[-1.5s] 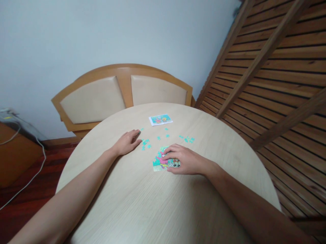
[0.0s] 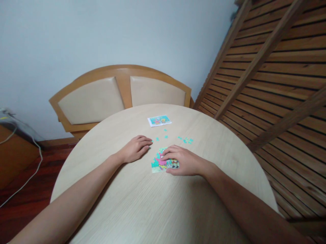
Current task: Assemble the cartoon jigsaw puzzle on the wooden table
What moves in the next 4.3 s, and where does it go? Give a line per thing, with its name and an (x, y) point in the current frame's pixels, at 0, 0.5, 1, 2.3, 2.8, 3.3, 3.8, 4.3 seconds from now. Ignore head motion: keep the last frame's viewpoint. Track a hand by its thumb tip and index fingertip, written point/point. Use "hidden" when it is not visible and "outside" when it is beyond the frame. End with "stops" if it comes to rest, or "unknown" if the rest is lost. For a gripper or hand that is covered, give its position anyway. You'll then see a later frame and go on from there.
partly assembled cartoon jigsaw puzzle: (170, 163) (170, 163) (172, 161) (172, 161) (172, 161) (172, 161) (182, 170) (181, 171)
small turquoise puzzle piece: (190, 142) (190, 142) (190, 142) (190, 142) (189, 145) (186, 145) (174, 151) (166, 154)
left hand: (149, 147)/(154, 145) (153, 152)/(155, 154) (152, 152)/(153, 154) (147, 149)/(150, 148) (147, 149)/(152, 149) (155, 161)/(162, 157) (164, 170)/(172, 166) (156, 156)/(158, 155)
right hand: (168, 171)/(160, 162) (168, 171)/(160, 162) (169, 171)/(164, 161) (195, 143)/(189, 140) (191, 145)/(188, 144) (187, 144)/(186, 145) (176, 149)/(173, 149) (168, 153)/(165, 153)

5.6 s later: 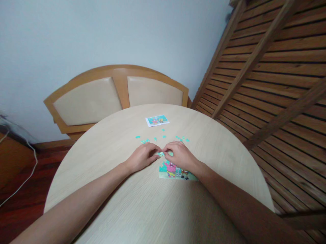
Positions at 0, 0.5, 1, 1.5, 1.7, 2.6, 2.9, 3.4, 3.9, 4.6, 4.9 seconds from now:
left hand: (160, 156)/(161, 153) (160, 156)/(162, 153) (159, 157)/(164, 157) (159, 159)/(166, 157) (160, 160)/(166, 158) (146, 145)/(146, 141) (147, 145)/(150, 140) (152, 150)/(157, 146) (153, 150)/(156, 148) (158, 157)/(162, 155) (157, 158)/(162, 157)
right hand: (166, 153)/(163, 154) (166, 154)/(163, 155) (187, 138)/(183, 137) (185, 140)/(183, 138) (184, 141)/(182, 140) (189, 140)/(184, 138) (190, 140)/(184, 138) (187, 142)/(182, 140) (187, 142)/(183, 140) (184, 139)/(181, 139) (183, 137)/(179, 138)

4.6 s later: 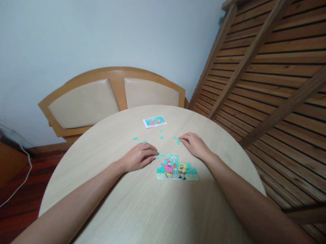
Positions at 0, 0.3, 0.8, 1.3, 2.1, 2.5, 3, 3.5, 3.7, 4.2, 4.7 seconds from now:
small turquoise puzzle piece: (178, 142) (178, 141) (169, 146) (164, 154) stops
right hand: (181, 140)/(178, 139) (179, 138)/(176, 139) (171, 146)/(167, 144) (167, 153)/(162, 153) (165, 153)/(161, 154) (166, 153)/(161, 154) (166, 155)/(162, 156) (167, 159)/(163, 156) (166, 159)/(163, 156) (166, 158)/(162, 157) (167, 158)/(166, 159)

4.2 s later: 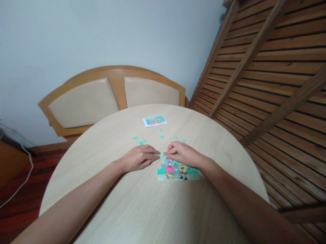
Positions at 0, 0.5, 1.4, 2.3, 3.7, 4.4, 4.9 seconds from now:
small turquoise puzzle piece: (135, 138) (135, 138) hidden hidden (137, 139) (154, 157) (156, 157)
left hand: (154, 160)/(162, 160) (154, 160)/(162, 160) (136, 140)/(138, 140) (140, 142)/(140, 143) (137, 140)/(137, 141) (156, 155)/(155, 156) (157, 157)/(158, 157)

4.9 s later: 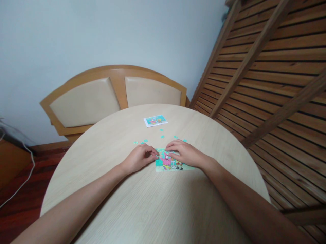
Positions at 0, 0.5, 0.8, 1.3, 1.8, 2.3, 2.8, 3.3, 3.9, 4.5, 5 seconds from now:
small turquoise puzzle piece: (142, 143) (142, 143) (142, 143) (142, 143) (143, 143) (153, 153) (156, 155) (156, 154) (156, 155) hidden hidden
left hand: (158, 157)/(158, 157) (156, 155)/(157, 156) (139, 143)/(141, 143) (141, 144)/(143, 143) (143, 143)/(143, 144) (153, 151)/(153, 152) (156, 154)/(156, 156) (156, 153)/(156, 154) (138, 144)/(140, 142) (135, 143)/(138, 142) (137, 150)/(139, 147)
right hand: (168, 155)/(164, 153) (168, 155)/(164, 153) (168, 155)/(165, 153) (168, 155)/(164, 153) (168, 155)/(165, 153) (167, 156)/(164, 154) (167, 158)/(164, 155) (167, 158)/(164, 155) (164, 161)/(159, 157) (162, 170)/(155, 163) (165, 161)/(160, 156)

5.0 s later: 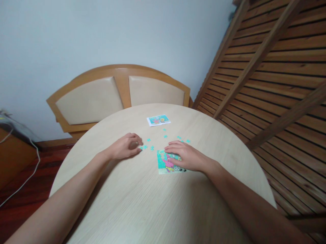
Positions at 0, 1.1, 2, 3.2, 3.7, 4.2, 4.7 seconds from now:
small turquoise puzzle piece: (152, 148) (152, 148) (152, 148) (161, 149) (163, 153) stops
left hand: (140, 149)/(143, 146) (141, 146)/(146, 144) (152, 151)/(154, 147) (159, 150)/(157, 151) (159, 155)/(160, 152) (158, 158)/(161, 153) (158, 158)/(162, 151)
right hand: (168, 160)/(163, 155) (170, 156)/(167, 154) (171, 156)/(166, 153) (167, 156)/(164, 154) (165, 152)/(165, 154) stops

